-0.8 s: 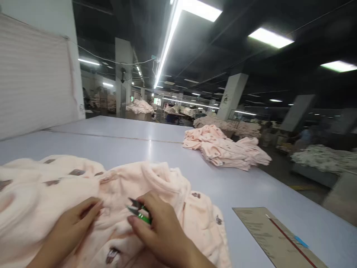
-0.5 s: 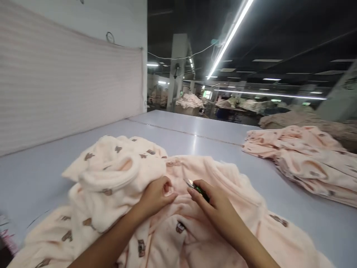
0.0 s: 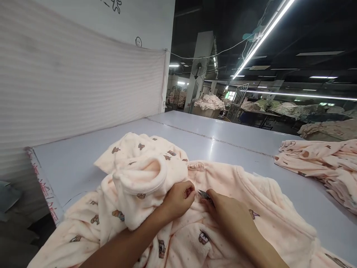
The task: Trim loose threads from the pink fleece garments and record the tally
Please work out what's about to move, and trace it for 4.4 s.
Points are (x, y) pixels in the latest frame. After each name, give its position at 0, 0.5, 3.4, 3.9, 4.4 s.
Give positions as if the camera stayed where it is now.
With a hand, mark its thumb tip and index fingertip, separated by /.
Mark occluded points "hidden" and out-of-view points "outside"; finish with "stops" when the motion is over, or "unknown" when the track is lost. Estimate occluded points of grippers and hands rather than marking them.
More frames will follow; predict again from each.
green-handled thread snips: (205, 196) (204, 195) hidden hidden (192, 211)
left hand: (194, 193)/(195, 196) (200, 197)/(194, 198) unknown

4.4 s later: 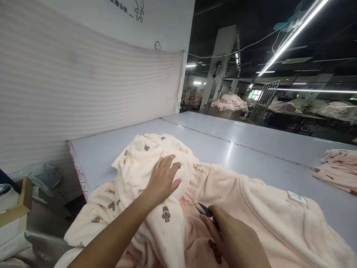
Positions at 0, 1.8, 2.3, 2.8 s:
green-handled thread snips: (206, 212) hidden (318, 254) (240, 231)
pink fleece garment with bear print: (192, 216) (231, 199) hidden hidden
pink fleece garment with bear print: hidden (208, 252) (195, 227) (190, 224)
left hand: (181, 179)/(182, 168) (177, 249)/(165, 234) (131, 156)/(133, 164) (135, 162)/(131, 163)

